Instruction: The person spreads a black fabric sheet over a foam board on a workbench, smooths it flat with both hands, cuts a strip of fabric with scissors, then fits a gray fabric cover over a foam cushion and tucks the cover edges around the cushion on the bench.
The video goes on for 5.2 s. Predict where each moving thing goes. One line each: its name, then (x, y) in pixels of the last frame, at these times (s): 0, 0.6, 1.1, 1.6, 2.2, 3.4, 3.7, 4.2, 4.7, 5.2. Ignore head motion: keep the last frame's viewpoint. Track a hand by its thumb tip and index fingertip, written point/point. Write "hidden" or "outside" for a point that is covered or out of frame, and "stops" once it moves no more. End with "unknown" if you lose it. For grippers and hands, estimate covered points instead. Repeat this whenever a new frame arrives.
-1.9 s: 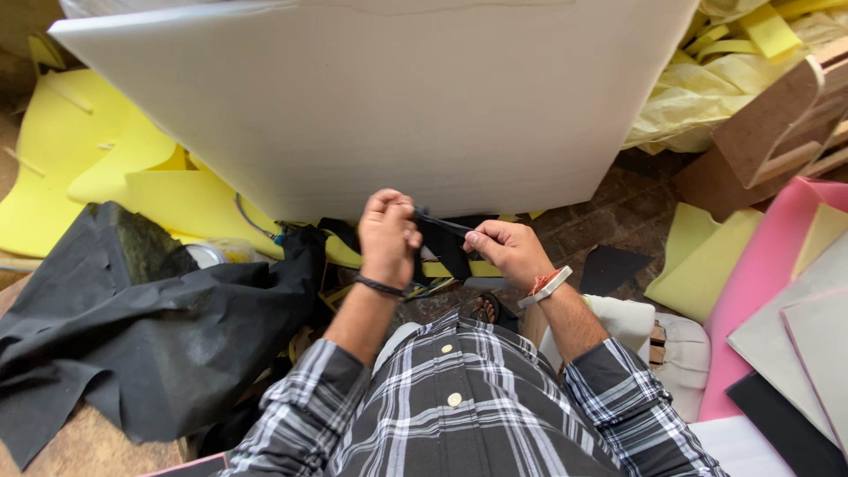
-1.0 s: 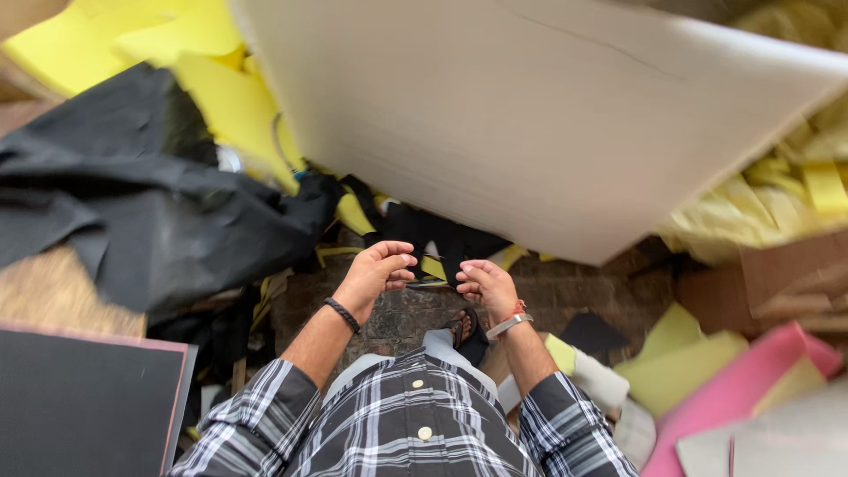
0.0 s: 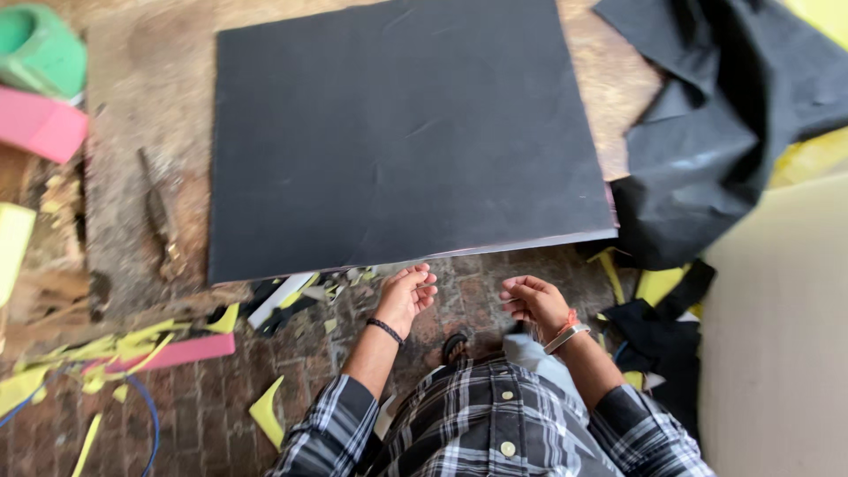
foam sheet with black fabric face and gray back: (404, 139) (401, 122) (400, 125) (109, 425) outside outside outside stops
left hand: (422, 269)/(426, 266) (338, 234)/(350, 239) (276, 208)/(258, 203) outside outside outside outside outside outside outside
right hand: (510, 283)/(505, 283) (496, 208)/(484, 214) (485, 189)/(493, 178) (315, 279)/(307, 256) outside outside outside (472, 463)/(473, 466) outside outside

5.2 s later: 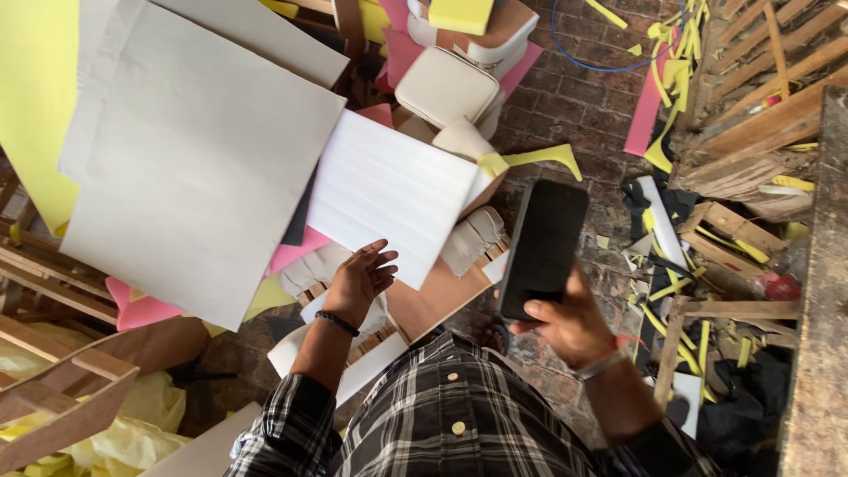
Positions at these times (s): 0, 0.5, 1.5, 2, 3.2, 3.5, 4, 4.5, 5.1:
black smartphone: (543, 252) (545, 240) (429, 360) (397, 461) hidden hidden hidden hidden hidden
left hand: (373, 252)/(385, 243) (404, 280)/(412, 268) (329, 416)/(334, 396) outside outside outside outside outside outside
right hand: (534, 309)/(546, 241) (564, 246)/(546, 226) (452, 319)/(395, 360) (408, 421)/(360, 456) (466, 363)/(473, 351) (446, 355)/(451, 341) (403, 407)/(401, 392) outside outside

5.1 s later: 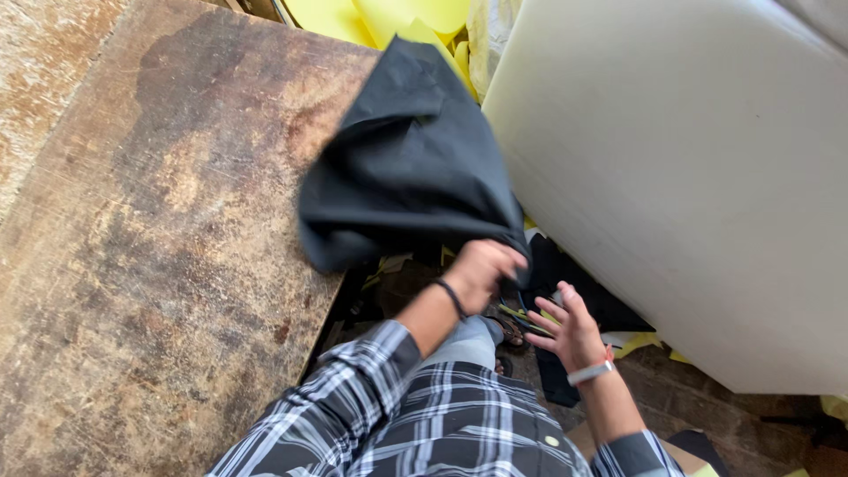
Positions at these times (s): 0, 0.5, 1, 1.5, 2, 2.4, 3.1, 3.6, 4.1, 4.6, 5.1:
large loose black fabric piece: (411, 172) (603, 254) (543, 297) (452, 336) outside outside outside outside hidden hidden hidden
left hand: (505, 272)/(517, 264) (501, 310)/(501, 267) (485, 296)/(489, 268) (407, 343)/(347, 326) outside outside outside outside outside outside outside
right hand: (570, 295)/(559, 289) (658, 302)/(663, 282) (574, 273)/(573, 234) (437, 321)/(435, 323) (346, 450)/(340, 434) outside outside outside outside outside outside

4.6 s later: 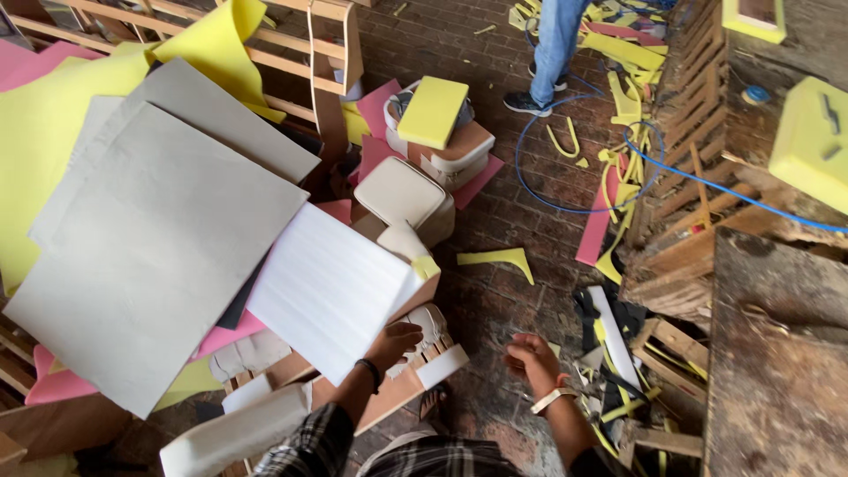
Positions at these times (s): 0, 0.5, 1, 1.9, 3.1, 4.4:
yellow rectangular foam cushion: (433, 111) (433, 111) (433, 111) (433, 111) (392, 153) (492, 122)
bundle of gray fabric covers: (464, 114) (464, 114) (464, 114) (464, 114) (436, 57) (665, 44)
left hand: (420, 334)/(421, 329) (420, 263)/(422, 262) (442, 193)/(438, 195) (435, 170)/(432, 175) (397, 187)/(400, 191) (467, 156)/(459, 158)
right hand: (512, 346)/(514, 336) (517, 270)/(516, 266) (509, 170)/(506, 169) (479, 141)/(481, 144) (468, 119)/(465, 117) (665, 139)/(662, 127)

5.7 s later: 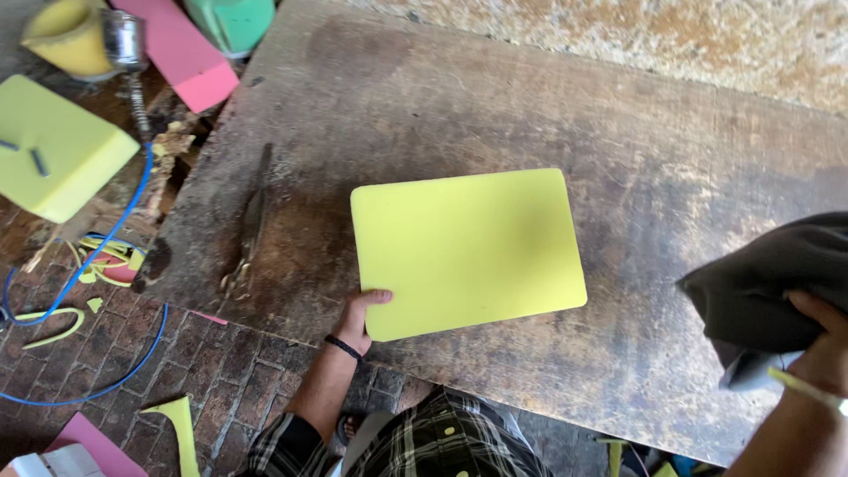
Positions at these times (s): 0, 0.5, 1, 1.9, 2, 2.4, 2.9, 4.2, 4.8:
yellow rectangular foam cushion: (468, 252) (493, 305) (483, 332) stops
bundle of gray fabric covers: (771, 291) (719, 196) (722, 210) stops
gray and cream cushion cover: hidden hidden (545, 253) (504, 253) (510, 256) (490, 296) (492, 297) (490, 306) (494, 306)
left hand: (389, 295)/(397, 285) (416, 310)/(423, 310) (404, 288)/(413, 284) (396, 260)/(393, 263) (389, 257)/(389, 259) (383, 318)/(380, 319) (388, 334)/(383, 328) (425, 231)/(421, 223) (429, 225)/(427, 220)
right hand: (781, 310)/(802, 280) (740, 258)/(752, 226) (507, 322)/(507, 290) (602, 264)/(607, 262) (612, 286)/(618, 284) (564, 367)/(567, 368) (568, 370)/(574, 371) (582, 258)/(592, 259) (581, 259)/(588, 261)

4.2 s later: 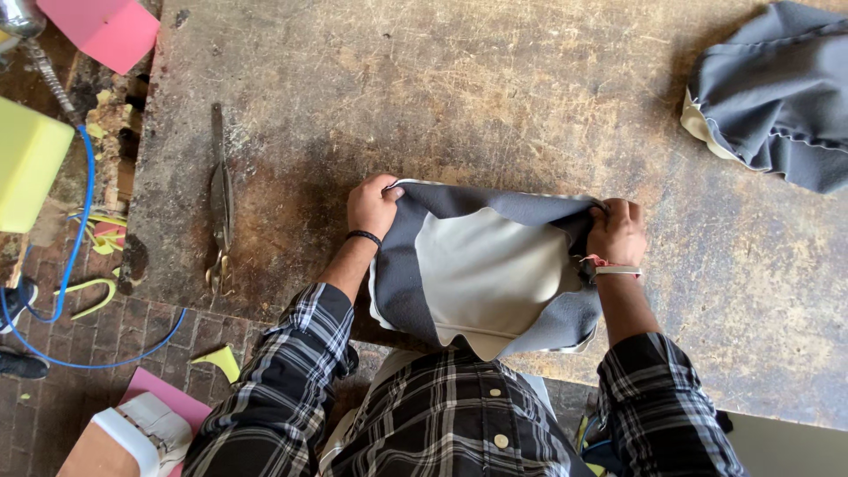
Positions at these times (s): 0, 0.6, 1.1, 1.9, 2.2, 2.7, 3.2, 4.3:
gray and cream cushion cover: (485, 268) (491, 264) (489, 266) (489, 262) (479, 261) (474, 265) (476, 267) (462, 281)
left hand: (402, 187)/(397, 177) (408, 177)/(405, 170) (401, 178)/(401, 168) (561, 232)/(561, 215) (555, 222)/(571, 204) (552, 261)/(556, 229) (549, 321)/(578, 281) (530, 368)/(555, 338)
right hand: (594, 200)/(606, 199) (594, 200)/(603, 199) (588, 196)/(587, 200) (585, 199)/(587, 212) (587, 233)/(586, 257) (570, 279)/(590, 278) (565, 343)/(576, 347) (568, 354)/(572, 350)

